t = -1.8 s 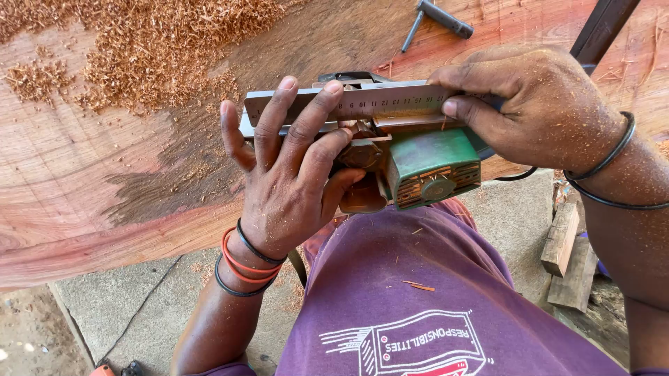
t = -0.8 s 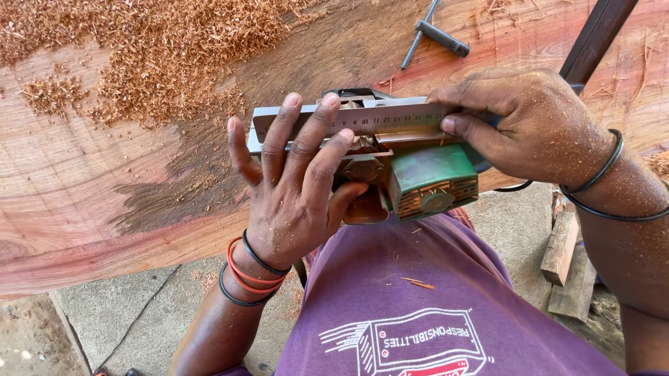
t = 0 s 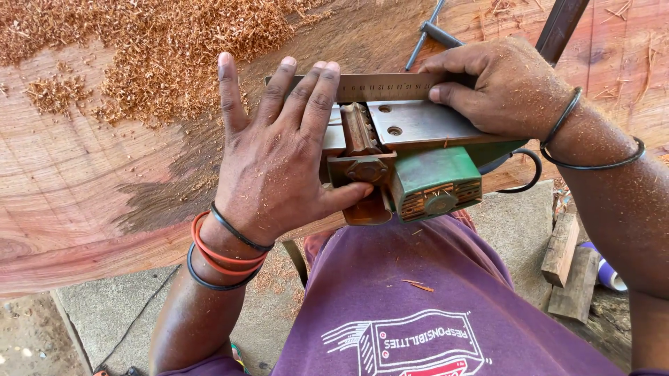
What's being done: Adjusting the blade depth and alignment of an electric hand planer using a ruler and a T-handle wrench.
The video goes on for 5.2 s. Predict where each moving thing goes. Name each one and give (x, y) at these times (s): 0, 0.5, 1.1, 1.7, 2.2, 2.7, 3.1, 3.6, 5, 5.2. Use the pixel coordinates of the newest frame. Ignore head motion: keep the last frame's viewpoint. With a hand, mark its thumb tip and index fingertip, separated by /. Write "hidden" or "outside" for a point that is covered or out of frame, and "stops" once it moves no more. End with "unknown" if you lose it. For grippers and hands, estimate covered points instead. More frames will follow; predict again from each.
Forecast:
steel try square ruler with black handle: (415, 87) (415, 86) (412, 86) (413, 87) (415, 86) (412, 90) (412, 91) (417, 86) (418, 88) (448, 27)
left hand: (368, 188)/(324, 62) (367, 188)/(328, 64) (369, 189)/(327, 66) (368, 190)/(327, 68) (367, 189)/(327, 68) (367, 191)/(325, 71) (366, 187)/(325, 79) (355, 190)/(350, 144) (362, 188)/(360, 141) (360, 191)/(355, 145)
right hand: (437, 96)/(425, 73) (436, 94)/(422, 75) (434, 96)/(422, 75) (432, 97)/(421, 74) (435, 95)/(424, 73) (434, 95)/(422, 72) (433, 95)/(423, 73) (433, 94)/(421, 74) (433, 97)/(418, 72) (464, 51)/(457, 17)

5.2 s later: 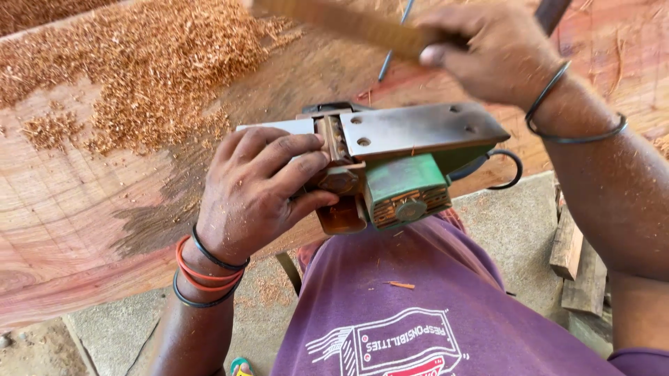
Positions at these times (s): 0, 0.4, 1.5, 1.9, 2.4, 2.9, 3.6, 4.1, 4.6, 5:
green electric hand planer: (366, 158) (364, 156) (354, 169) (351, 170) (350, 170) (353, 173) stops
steel try square ruler with black handle: (402, 39) outside outside stops
dark metal T-handle wrench: (401, 23) (401, 23) (404, 58) (341, 98) (338, 100) (331, 98) (335, 102) (335, 104) (352, 125) (335, 106)
left hand: (333, 200)/(323, 158) (332, 205)/(328, 132) (329, 214)/(324, 170) (324, 213)/(326, 172) (322, 213)/(325, 173) (323, 215)/(328, 176) (324, 215)/(329, 177) (327, 217)/(327, 178) stops
right hand: (427, 57)/(416, 26) (476, 6)/outside (415, 71)/(419, 52) (347, 121)/(355, 116) (348, 121)/(356, 120) (352, 128)/(346, 117) (357, 133)/(345, 123) (362, 133)/(349, 120) (367, 150)/(364, 147) (361, 141)/(348, 126)

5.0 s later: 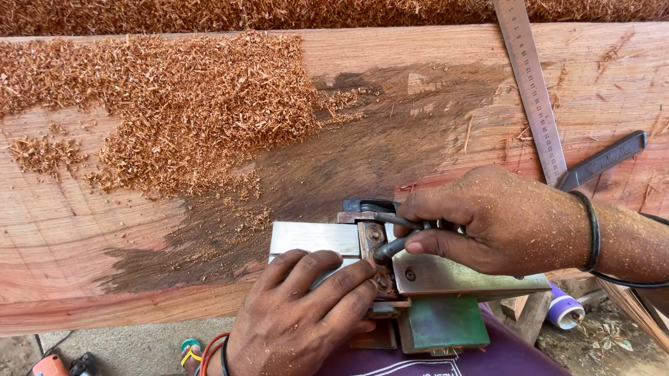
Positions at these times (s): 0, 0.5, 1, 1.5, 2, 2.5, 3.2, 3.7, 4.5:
dark metal T-handle wrench: (411, 230) (405, 206) (402, 211) (399, 214) (397, 217) (435, 159) (419, 136) (416, 191) (410, 194)
left hand: (370, 326)/(372, 283) (368, 328)/(370, 284) (367, 327)/(369, 283) (369, 326)/(367, 283) (368, 326)/(368, 284) (358, 316)/(389, 275) (360, 321)/(368, 283) stops
right hand: (418, 253)/(403, 224) (402, 219)/(399, 210) (407, 230)/(384, 203) (407, 233)/(392, 215) (413, 233)/(396, 218) (428, 178)/(426, 150) (421, 143)/(417, 130) (423, 202)/(409, 189) (413, 200)/(402, 191)

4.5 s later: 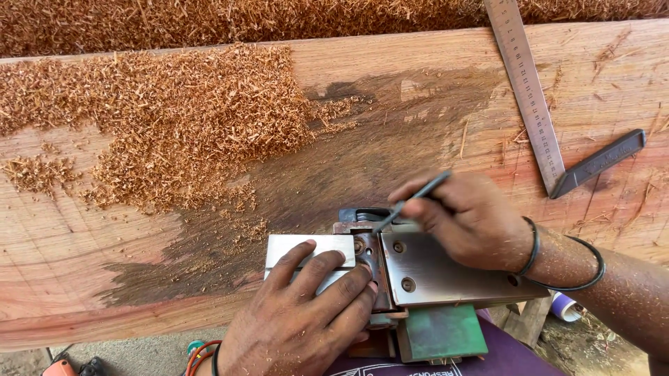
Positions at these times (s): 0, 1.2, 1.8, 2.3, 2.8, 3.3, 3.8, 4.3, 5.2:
steel try square ruler with black handle: (530, 100) (530, 100) (530, 100) (530, 100) (530, 100) (534, 89) (550, 92) stops
dark metal T-handle wrench: (405, 206) (405, 214) (466, 168) (460, 141) (456, 136) (464, 155) stops
left hand: (362, 335)/(366, 292) (351, 326)/(365, 291) (359, 326)/(375, 285) (353, 319)/(380, 280) (355, 315)/(377, 280) (363, 332)/(387, 292) (367, 330)/(387, 289) (363, 328)/(376, 289) (362, 326)/(376, 288)
right hand: (410, 209)/(399, 200) (409, 210)/(395, 203) (437, 158)/(424, 134) (453, 156)/(424, 138) (450, 145)/(428, 124) (527, 114)/(559, 91) (471, 155)/(469, 148) (378, 230)/(383, 216) (375, 223)/(382, 211)

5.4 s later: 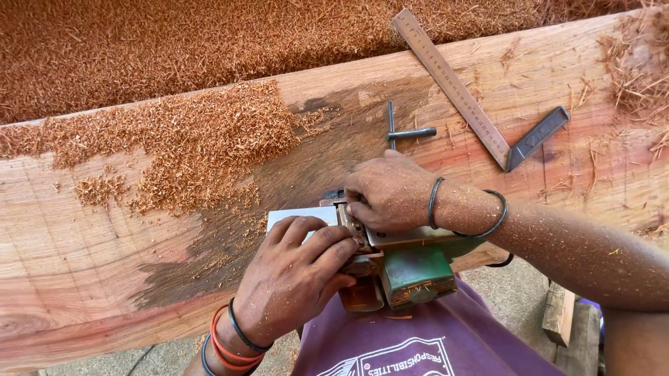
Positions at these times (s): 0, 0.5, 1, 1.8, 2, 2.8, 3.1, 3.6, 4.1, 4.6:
green electric hand planer: (382, 244) (387, 244) (383, 244) (374, 239) (374, 236) stops
steel try square ruler with black handle: (465, 102) (465, 102) (466, 106) (389, 172) (387, 176) stops
left hand: (350, 284)/(353, 244) (355, 282)/(361, 241) (352, 284)/(362, 241) (343, 272)/(340, 243) (342, 271)/(345, 241) (341, 269)/(345, 237) (338, 270)/(344, 237) stops
right hand: (353, 212)/(361, 206) (365, 193)/(374, 184) (478, 134)/(496, 119) (417, 179)/(393, 155) (414, 184)/(389, 159) (414, 182)/(396, 164) stops

